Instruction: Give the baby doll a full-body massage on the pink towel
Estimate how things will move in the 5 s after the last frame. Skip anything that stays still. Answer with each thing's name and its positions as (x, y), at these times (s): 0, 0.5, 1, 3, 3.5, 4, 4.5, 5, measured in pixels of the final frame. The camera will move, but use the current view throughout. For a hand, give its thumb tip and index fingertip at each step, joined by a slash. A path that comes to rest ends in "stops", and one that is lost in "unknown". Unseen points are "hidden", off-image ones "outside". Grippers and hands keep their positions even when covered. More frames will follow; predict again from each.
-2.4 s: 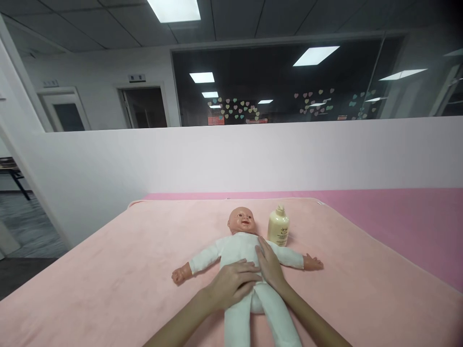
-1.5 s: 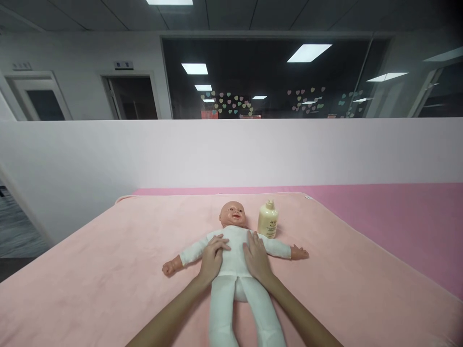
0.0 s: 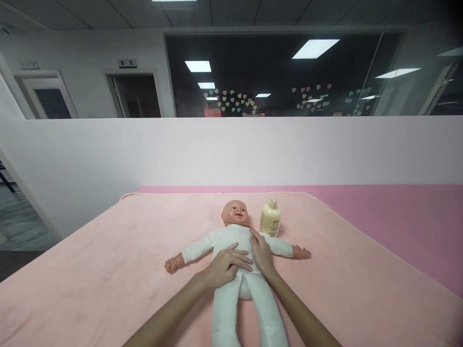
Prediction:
left hand: (231, 268)/(253, 272) (229, 248)/(231, 234) (232, 256)/(242, 253) (167, 245)/(169, 243) (185, 234)/(183, 232) (200, 234)/(180, 226) (213, 246)/(225, 232) (212, 241)/(209, 223)
right hand: (252, 236)/(249, 228) (241, 258)/(231, 260) (244, 241)/(244, 229) (310, 247)/(310, 250) (283, 238)/(290, 231) (280, 240)/(291, 232) (262, 248)/(249, 231) (259, 245)/(262, 233)

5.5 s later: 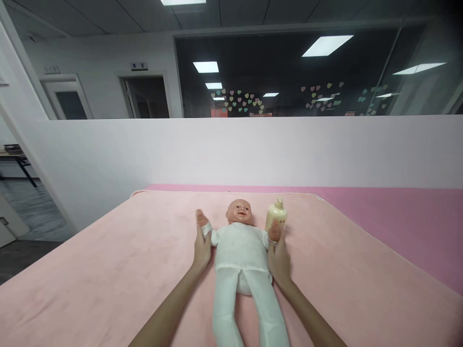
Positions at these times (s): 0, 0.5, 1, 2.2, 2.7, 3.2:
left hand: (209, 233)/(201, 219) (210, 234)/(204, 220) (226, 237)/(224, 223) (220, 232)/(219, 227) (230, 236)/(225, 222) (235, 240)/(233, 231)
right hand: (272, 240)/(277, 227) (278, 240)/(283, 231) (264, 242)/(262, 228) (264, 239)/(264, 233) (258, 238)/(256, 226) (255, 241)/(251, 228)

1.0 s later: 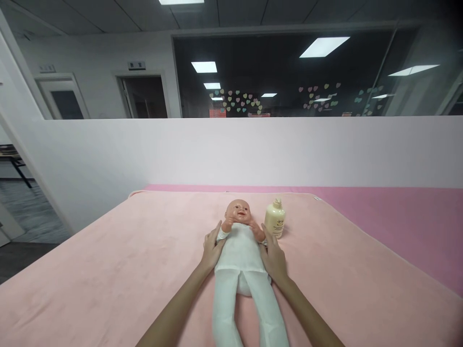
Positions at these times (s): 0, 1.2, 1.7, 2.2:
left hand: (225, 237)/(223, 223) (219, 233)/(218, 227) (229, 237)/(224, 222) (234, 241)/(232, 231)
right hand: (263, 243)/(261, 228) (263, 239)/(263, 233) (257, 238)/(255, 226) (254, 241)/(250, 228)

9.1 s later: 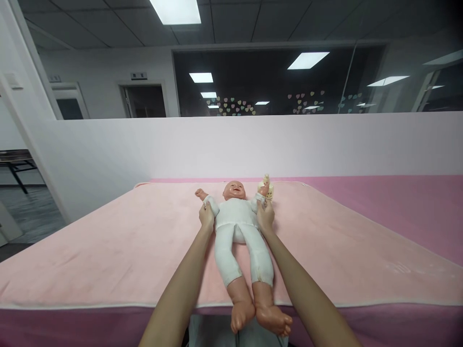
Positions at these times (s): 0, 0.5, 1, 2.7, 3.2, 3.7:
left hand: (209, 200)/(214, 201) (225, 204)/(224, 199) (218, 203)/(219, 199) (225, 207)/(223, 200) (213, 204)/(214, 201) (224, 205)/(220, 197)
right hand: (259, 201)/(261, 198) (248, 205)/(249, 200) (253, 203)/(254, 198) (250, 204)/(250, 200) (263, 200)/(263, 198) (251, 203)/(253, 198)

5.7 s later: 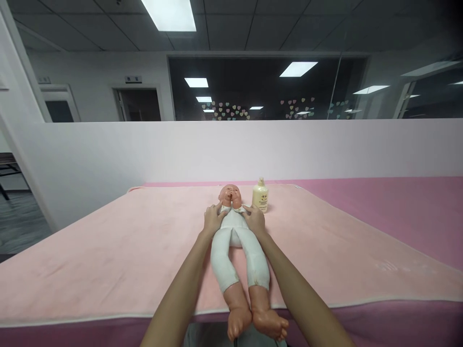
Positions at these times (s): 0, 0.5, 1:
left hand: (225, 211)/(223, 201) (194, 211)/(189, 208) (184, 214)/(170, 209)
right hand: (243, 212)/(241, 206) (271, 210)/(270, 211) (277, 213)/(278, 208)

